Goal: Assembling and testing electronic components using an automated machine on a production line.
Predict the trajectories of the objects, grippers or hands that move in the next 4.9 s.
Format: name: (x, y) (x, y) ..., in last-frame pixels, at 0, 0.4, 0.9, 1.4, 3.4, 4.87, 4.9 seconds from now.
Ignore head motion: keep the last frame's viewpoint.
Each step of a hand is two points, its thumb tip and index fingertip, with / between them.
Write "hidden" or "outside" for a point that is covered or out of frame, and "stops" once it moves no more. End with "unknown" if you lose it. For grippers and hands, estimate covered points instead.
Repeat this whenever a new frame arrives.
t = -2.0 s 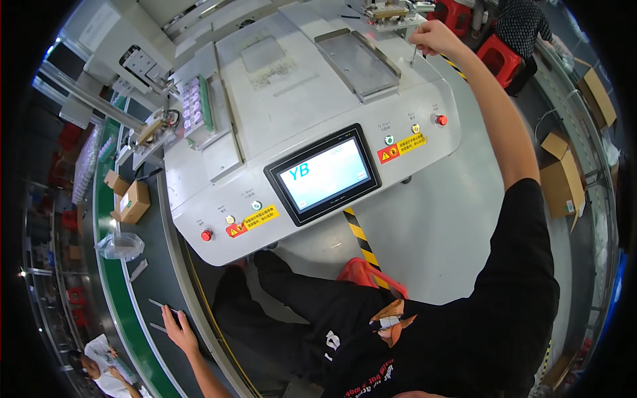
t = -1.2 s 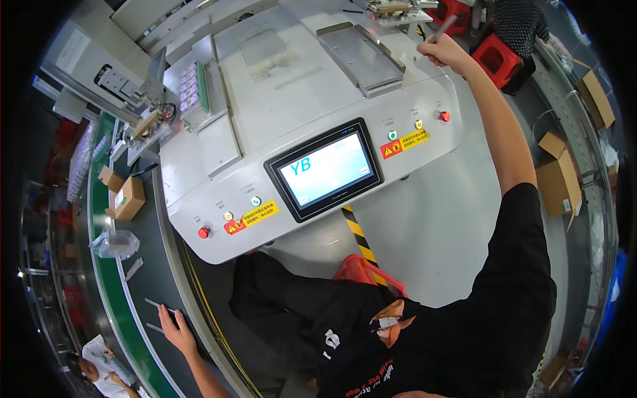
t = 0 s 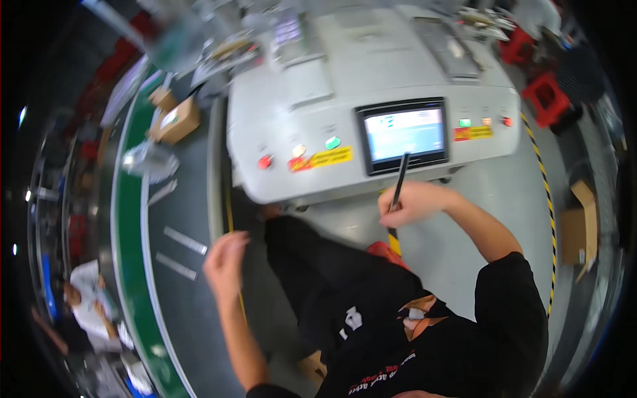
thin silver metal strip: (400, 182) (308, 252) (314, 258) (336, 75) hidden hidden hidden
left hand: (240, 247)/(239, 238) (299, 226)/(301, 228) (297, 239)/(292, 240) (284, 217)/(282, 219) (319, 240)/(313, 234) stops
right hand: (385, 224)/(392, 221) (310, 272)/(317, 267) (309, 246)/(310, 247) (333, 77)/(322, 66) unknown

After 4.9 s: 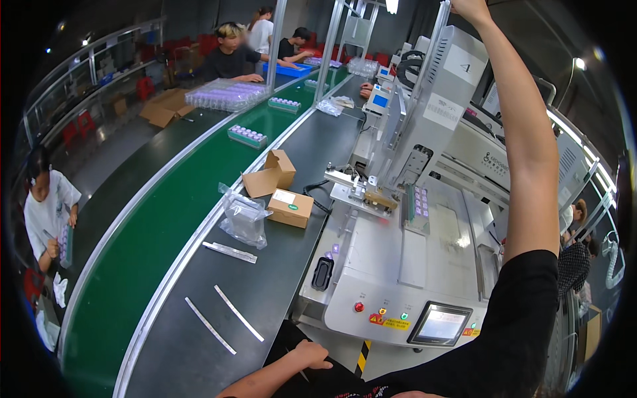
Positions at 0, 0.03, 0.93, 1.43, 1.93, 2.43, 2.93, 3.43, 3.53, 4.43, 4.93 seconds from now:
thin silver metal strip: (238, 313) (238, 313) (238, 313) (244, 317) (253, 324) (313, 346) (379, 359) (390, 354) (390, 356) (518, 276) (517, 271)
left hand: (330, 369)/(318, 361) (330, 369)/(318, 361) (328, 363)/(319, 354) (321, 351)/(316, 336) (310, 363)/(319, 351) (336, 363)/(330, 362) (355, 378)/(355, 382) (352, 375)/(350, 381) (353, 379)/(351, 383) (241, 307)/(238, 302) (232, 303)/(229, 299)
right hand: outside outside (340, 306)/(335, 300) (262, 341)/(260, 323) (270, 338)/(271, 332) (393, 354)/(396, 347) (382, 353)/(378, 349) (380, 362)/(376, 349) (380, 364)/(377, 351) (514, 273)/(516, 271) (497, 283)/(500, 283)

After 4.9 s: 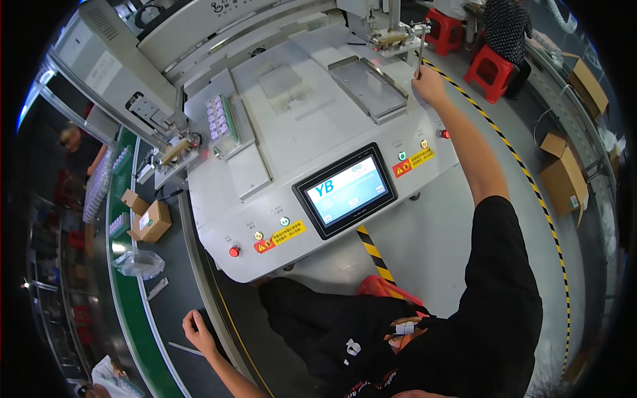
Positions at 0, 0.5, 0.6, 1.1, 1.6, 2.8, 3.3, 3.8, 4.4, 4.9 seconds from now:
thin silver metal strip: (421, 52) (390, 78) (393, 73) (399, 79) (400, 99) hidden (311, 323) (309, 334) (272, 342) (271, 321)
right hand: (413, 80)/(417, 78) (413, 86)/(417, 85) (413, 84)/(416, 82) (420, 87)/(424, 87) (419, 133)/(427, 149) (349, 278)/(346, 286) (321, 322)/(318, 323) (312, 334)/(312, 333) (300, 321)/(302, 325) (304, 306)/(304, 304)

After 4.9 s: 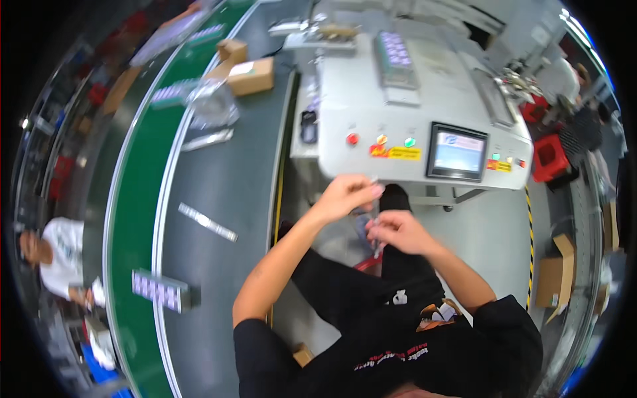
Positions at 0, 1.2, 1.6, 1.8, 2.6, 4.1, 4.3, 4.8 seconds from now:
thin silver metal strip: (208, 223) hidden hidden hidden hidden (187, 237) (185, 229) (185, 228)
left hand: (377, 189)/(375, 199) (250, 182)/(256, 165) (255, 189)/(249, 160) (259, 178)/(261, 152) (253, 194)/(247, 164) (186, 240)/(177, 232) stops

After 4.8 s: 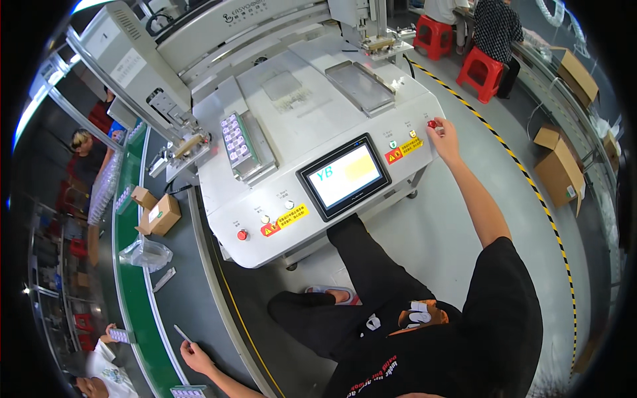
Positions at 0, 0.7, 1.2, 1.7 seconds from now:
thin silver metal strip: (188, 339) (184, 337) (214, 343) (216, 345)
green holder of purple cells: (189, 392) (189, 392) (189, 392) (205, 393)
left hand: (191, 346)/(185, 343) (190, 343)/(185, 341) (204, 348)/(200, 351) outside
right hand: (430, 129)/(433, 122) (435, 138)/(442, 122) (414, 217)/(413, 210) (346, 249)/(342, 247)

